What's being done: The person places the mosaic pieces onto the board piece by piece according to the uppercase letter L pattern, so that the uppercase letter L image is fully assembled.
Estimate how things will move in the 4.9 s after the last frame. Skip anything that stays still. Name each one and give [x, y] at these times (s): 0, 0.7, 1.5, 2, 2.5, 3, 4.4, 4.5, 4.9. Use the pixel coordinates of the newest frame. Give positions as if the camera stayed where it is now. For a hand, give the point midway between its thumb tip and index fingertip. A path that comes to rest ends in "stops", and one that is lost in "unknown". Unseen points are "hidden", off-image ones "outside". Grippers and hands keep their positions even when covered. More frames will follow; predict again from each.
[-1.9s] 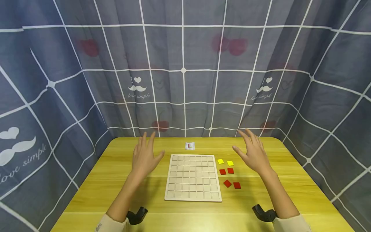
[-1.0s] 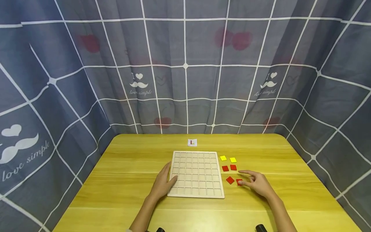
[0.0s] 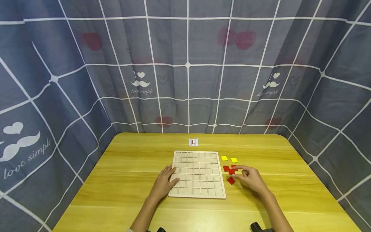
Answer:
red square tile: [231, 172] [196, 154] [190, 159] stops
red square tile: [231, 180] [231, 180] [231, 180] [231, 180] [231, 180] [231, 180] [215, 170] [210, 168] [193, 162]
right hand: [232, 174] [195, 155] [188, 160] [188, 161] [204, 163] [228, 175] [215, 173] [209, 171] [192, 164]

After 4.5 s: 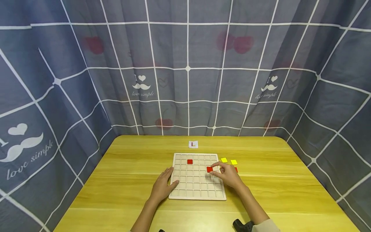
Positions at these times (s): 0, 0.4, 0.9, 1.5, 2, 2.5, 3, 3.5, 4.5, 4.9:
red square tile: [210, 169] [193, 163] [190, 166] stops
red square tile: [236, 169] [236, 169] [236, 169] [236, 169] [235, 170] [234, 170] [235, 169] [223, 170] [190, 172] [190, 172]
right hand: [209, 172] [192, 165] [190, 168] [191, 169] [219, 166] [234, 169] [235, 171] [223, 173] [189, 174] [189, 174]

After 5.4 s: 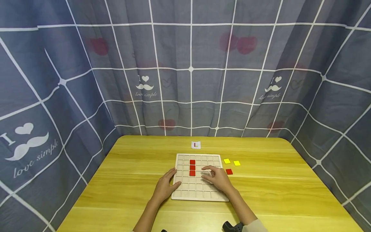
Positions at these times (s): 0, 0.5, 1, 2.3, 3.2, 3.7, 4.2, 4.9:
red square tile: [229, 171] [229, 171] [230, 171] [195, 176] [193, 179] stops
right hand: [201, 175] [225, 170] [229, 173] [195, 178] [191, 181] [204, 174] [232, 161] [237, 165]

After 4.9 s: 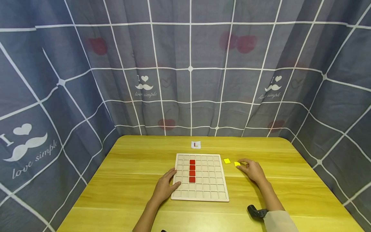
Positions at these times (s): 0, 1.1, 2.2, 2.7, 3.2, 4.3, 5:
yellow square tile: [237, 164] [202, 175] [199, 180] stops
yellow square tile: [227, 161] [227, 161] [227, 161] [227, 161] [227, 161] [210, 174] [206, 179]
right hand: [237, 165] [202, 178] [201, 179] [222, 163] [227, 162] [210, 177] [206, 182]

